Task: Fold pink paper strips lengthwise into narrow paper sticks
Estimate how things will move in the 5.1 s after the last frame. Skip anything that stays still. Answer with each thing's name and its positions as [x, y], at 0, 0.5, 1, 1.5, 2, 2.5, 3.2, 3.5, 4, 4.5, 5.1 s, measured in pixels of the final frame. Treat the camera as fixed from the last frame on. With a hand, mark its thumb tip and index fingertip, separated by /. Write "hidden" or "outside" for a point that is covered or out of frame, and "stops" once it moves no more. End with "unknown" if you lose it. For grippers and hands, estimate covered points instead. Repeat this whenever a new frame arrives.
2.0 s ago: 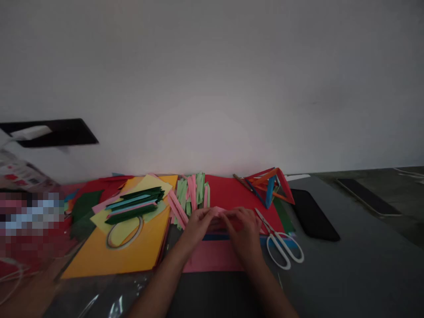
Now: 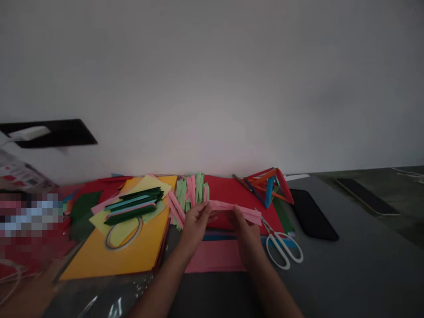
left hand: [214, 206]/[218, 203] [217, 209]/[220, 204] [216, 207]/[219, 204] [216, 207]/[218, 206] [213, 206]/[215, 204] [212, 204]/[215, 202] [220, 210]/[221, 207] [222, 214]/[220, 208] [221, 213]/[217, 211] [223, 215]/[220, 213] [219, 213]/[217, 211]
right hand: [235, 209]/[232, 206] [231, 214]/[237, 205] [230, 211]/[232, 205] [235, 209]/[236, 212] [239, 212]/[244, 214] [235, 209]/[237, 206] [236, 209]/[238, 209] [232, 211]/[233, 211] [234, 209]/[236, 209] [241, 207]/[244, 209] [235, 209]/[235, 205]

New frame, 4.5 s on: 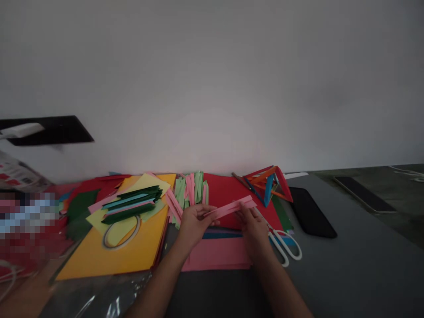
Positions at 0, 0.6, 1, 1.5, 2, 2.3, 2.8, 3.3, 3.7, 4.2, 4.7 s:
pink folded paper strip: [229, 208] [226, 205] [223, 210] [222, 213] [221, 216] [217, 219] [217, 226] [219, 231] [222, 237] [220, 243] [226, 244]
left hand: [222, 213]/[220, 211] [219, 212]/[217, 210] [222, 215]/[221, 213] [225, 216]/[223, 215] [225, 218]/[224, 218] [223, 216]/[224, 219] [224, 217]/[227, 225] [226, 220]/[228, 228] [228, 221]/[229, 230] [224, 216]/[224, 228] [225, 215]/[224, 230]
right hand: [241, 206]/[243, 207] [234, 207]/[234, 204] [228, 211]/[229, 207] [226, 213]/[229, 210] [230, 211]/[232, 208] [227, 212]/[227, 211] [228, 211]/[227, 212] [232, 210]/[232, 208] [233, 209]/[229, 208] [227, 211]/[222, 210] [227, 213]/[224, 211]

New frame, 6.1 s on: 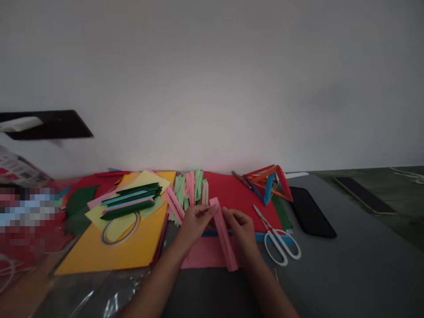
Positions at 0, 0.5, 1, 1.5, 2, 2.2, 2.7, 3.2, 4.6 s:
pink folded paper strip: [223, 232] [221, 235] [221, 224] [218, 221] [220, 219] [220, 216] [219, 213] [217, 207] [230, 195]

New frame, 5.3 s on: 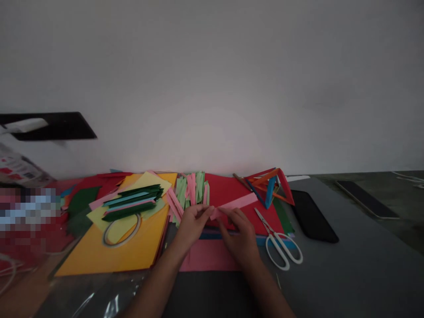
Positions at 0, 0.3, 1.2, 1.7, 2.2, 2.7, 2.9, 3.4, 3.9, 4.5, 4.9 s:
pink folded paper strip: [234, 205] [235, 211] [234, 223] [233, 216] [232, 214] [231, 216] [231, 215] [232, 212] [233, 209] stops
left hand: [214, 207]/[218, 212] [216, 211]/[221, 206] [218, 214]/[221, 206] [216, 213]/[220, 208] [216, 213]/[218, 207] [214, 213]/[217, 207] [214, 213]/[217, 208] [216, 212]/[218, 207] [220, 211]/[222, 205] [223, 217]/[224, 207] [223, 215]/[224, 207]
right hand: [223, 220]/[218, 210] [222, 220]/[219, 215] [218, 221]/[220, 219] [221, 221]/[220, 219] [218, 221]/[216, 218] [218, 221]/[216, 221] [218, 222]/[214, 220] [220, 218]/[219, 217] [223, 214]/[224, 217] stops

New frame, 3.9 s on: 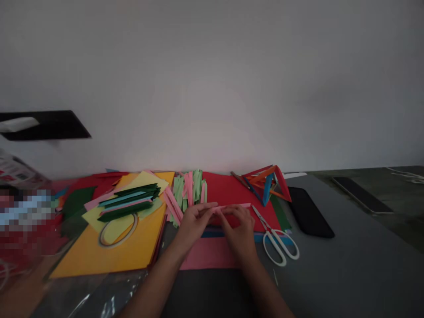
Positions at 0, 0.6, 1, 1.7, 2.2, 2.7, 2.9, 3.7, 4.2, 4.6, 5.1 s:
pink folded paper strip: [230, 208] [230, 207] [230, 207] [234, 203] [234, 205] [232, 197] [230, 197] [227, 200] [230, 200] stops
left hand: [217, 210]/[219, 204] [220, 215]/[221, 206] [220, 214]/[221, 205] [216, 208]/[211, 193] [217, 209]/[210, 194] [218, 211]/[217, 212] [218, 210]/[217, 213] [217, 210]/[219, 214] [217, 211]/[220, 213] [216, 209]/[221, 212] [215, 208]/[216, 212]
right hand: [220, 212]/[221, 215] [221, 211]/[222, 215] [222, 211]/[223, 215] [220, 210]/[224, 219] [221, 211]/[223, 221] [226, 209]/[225, 221] [236, 208]/[234, 208] [221, 216]/[220, 213] [219, 215]/[218, 215] [220, 216]/[215, 213] [219, 217]/[217, 210]

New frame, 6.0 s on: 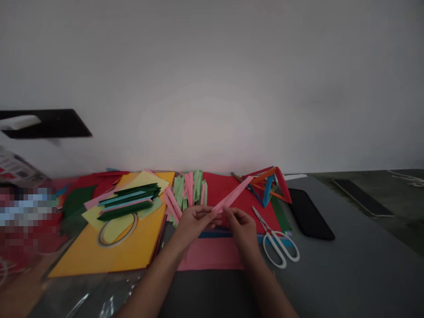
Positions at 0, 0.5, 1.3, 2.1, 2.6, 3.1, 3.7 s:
left hand: [219, 212]/[218, 211] [219, 212]/[219, 212] [220, 212]/[220, 211] [217, 211]/[214, 207] [216, 211]/[213, 206] stops

